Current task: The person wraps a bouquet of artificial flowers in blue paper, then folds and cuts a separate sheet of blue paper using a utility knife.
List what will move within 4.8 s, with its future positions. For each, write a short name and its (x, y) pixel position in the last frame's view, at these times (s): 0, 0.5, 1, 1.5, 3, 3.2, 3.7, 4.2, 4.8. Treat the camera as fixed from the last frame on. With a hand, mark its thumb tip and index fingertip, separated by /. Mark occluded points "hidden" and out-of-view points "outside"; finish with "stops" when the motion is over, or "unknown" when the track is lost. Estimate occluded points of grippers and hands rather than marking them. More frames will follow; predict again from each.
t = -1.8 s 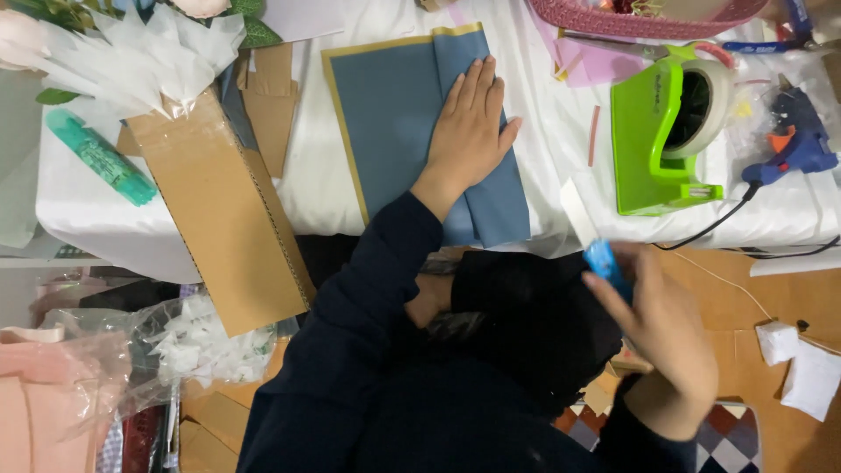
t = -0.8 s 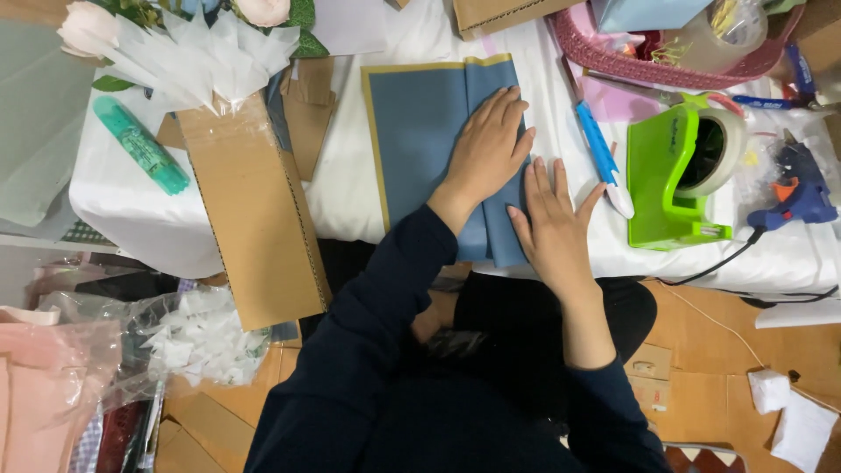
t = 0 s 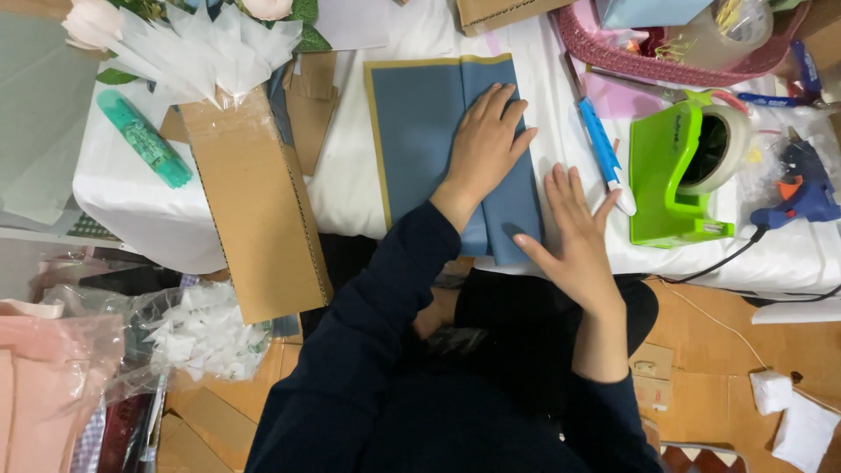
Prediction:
left hand: (534, 129)/(524, 104) (535, 125)/(526, 103) (538, 129)/(527, 101) (535, 132)/(525, 97) (546, 135)/(525, 90) stops
right hand: (516, 238)/(544, 174) (537, 250)/(553, 210) (542, 233)/(549, 200) (546, 259)/(533, 197) (542, 249)/(533, 198) (544, 248)/(534, 199) (533, 250)/(532, 202) (509, 269)/(541, 234) (533, 193)/(531, 186)

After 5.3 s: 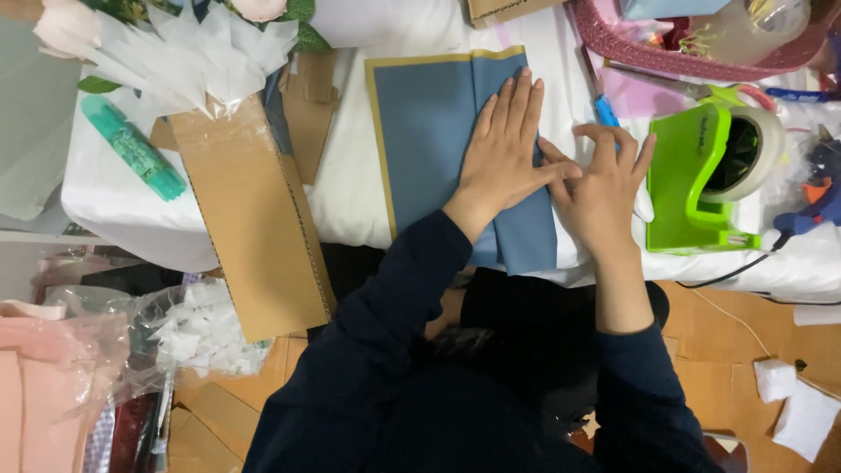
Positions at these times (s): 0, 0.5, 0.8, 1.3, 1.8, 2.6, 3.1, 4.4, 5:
blue and white utility knife: (607, 114) (607, 114) (607, 114) (607, 114) (607, 114) (607, 114) (624, 142) (568, 325) (563, 305)
left hand: (580, 173)/(539, 83) (582, 182)/(533, 83) (577, 160)/(532, 83) (577, 163)/(533, 88) (571, 155)/(533, 88) stops
right hand: (545, 160)/(539, 142) (527, 76)/(530, 64) (537, 75)/(552, 50) (540, 142)/(559, 151) (547, 229)/(570, 233) (562, 258)/(575, 272) (610, 171)/(639, 137) (546, 344)/(568, 292) (544, 312)/(553, 258)

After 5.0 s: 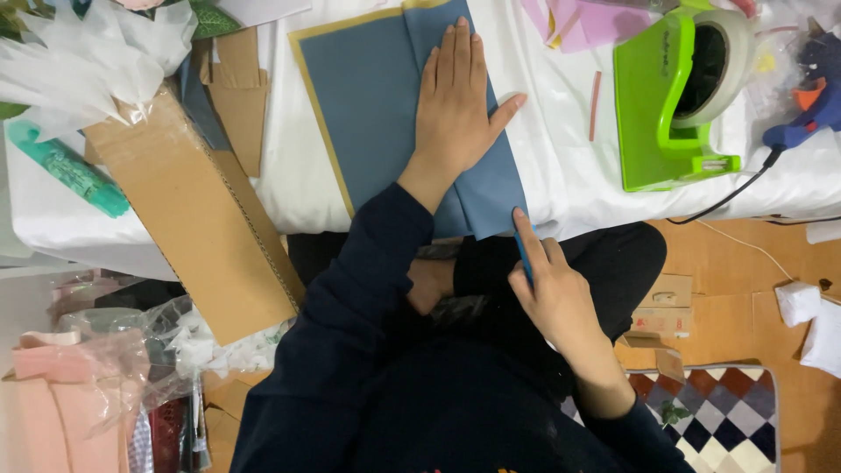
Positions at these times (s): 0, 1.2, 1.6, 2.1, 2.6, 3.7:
blue and white utility knife: (527, 261) (538, 255) (533, 250) (535, 251) (540, 250) (536, 225)
left hand: (526, 94)/(476, 35) (544, 106)/(476, 52) stops
right hand: (519, 271)/(519, 213) (519, 269)/(542, 217) (516, 267)/(551, 219) (523, 270)/(554, 221) (525, 266)/(550, 258) (522, 238)/(550, 232)

